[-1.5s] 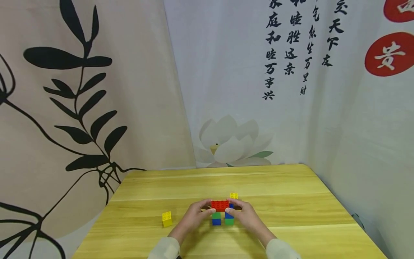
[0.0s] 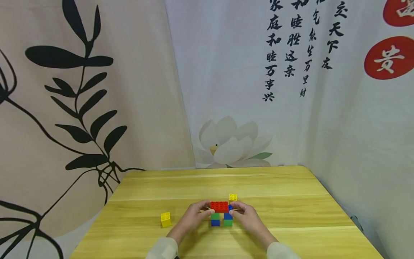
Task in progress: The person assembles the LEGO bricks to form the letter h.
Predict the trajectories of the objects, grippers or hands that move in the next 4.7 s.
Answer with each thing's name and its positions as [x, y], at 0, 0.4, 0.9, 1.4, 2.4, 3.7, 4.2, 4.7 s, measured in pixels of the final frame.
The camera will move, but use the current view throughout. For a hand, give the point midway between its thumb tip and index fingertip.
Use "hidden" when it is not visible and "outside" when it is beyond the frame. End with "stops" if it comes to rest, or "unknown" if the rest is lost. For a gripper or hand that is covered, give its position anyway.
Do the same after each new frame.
yellow square LEGO brick: [166, 219] [166, 219] [166, 219] [166, 219] [166, 219] [177, 205] [187, 198] [198, 195]
left hand: [211, 206] [209, 207] [198, 197] [170, 196] [161, 217] [172, 201] [183, 196] [193, 192]

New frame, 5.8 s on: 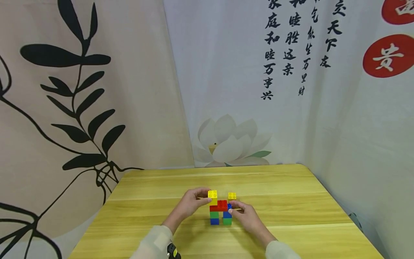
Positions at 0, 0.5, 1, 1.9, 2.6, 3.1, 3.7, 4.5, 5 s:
right hand: [224, 206] [224, 206] [224, 206] [225, 205] [226, 204] [236, 194] [232, 194] [232, 194] [234, 189]

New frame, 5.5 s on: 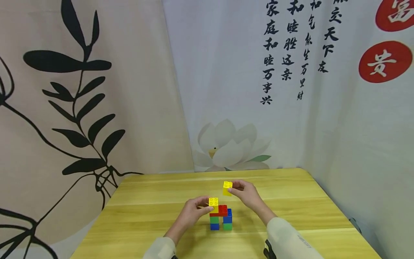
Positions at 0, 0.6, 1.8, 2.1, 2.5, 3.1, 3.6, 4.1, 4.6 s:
yellow square LEGO brick: [228, 189] [219, 186] [212, 196] stops
right hand: [225, 186] [216, 184] [210, 193] [210, 194] [209, 196] [210, 195] [210, 193] stops

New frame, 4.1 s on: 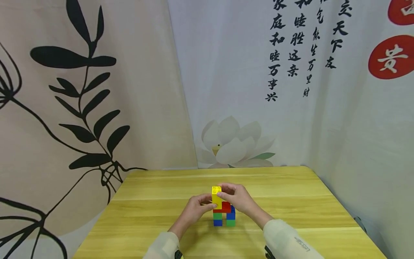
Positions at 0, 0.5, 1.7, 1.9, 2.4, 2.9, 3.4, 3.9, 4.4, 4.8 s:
right hand: [213, 191] [215, 189] [228, 209] [228, 209] [229, 207] [229, 209] [229, 211] stops

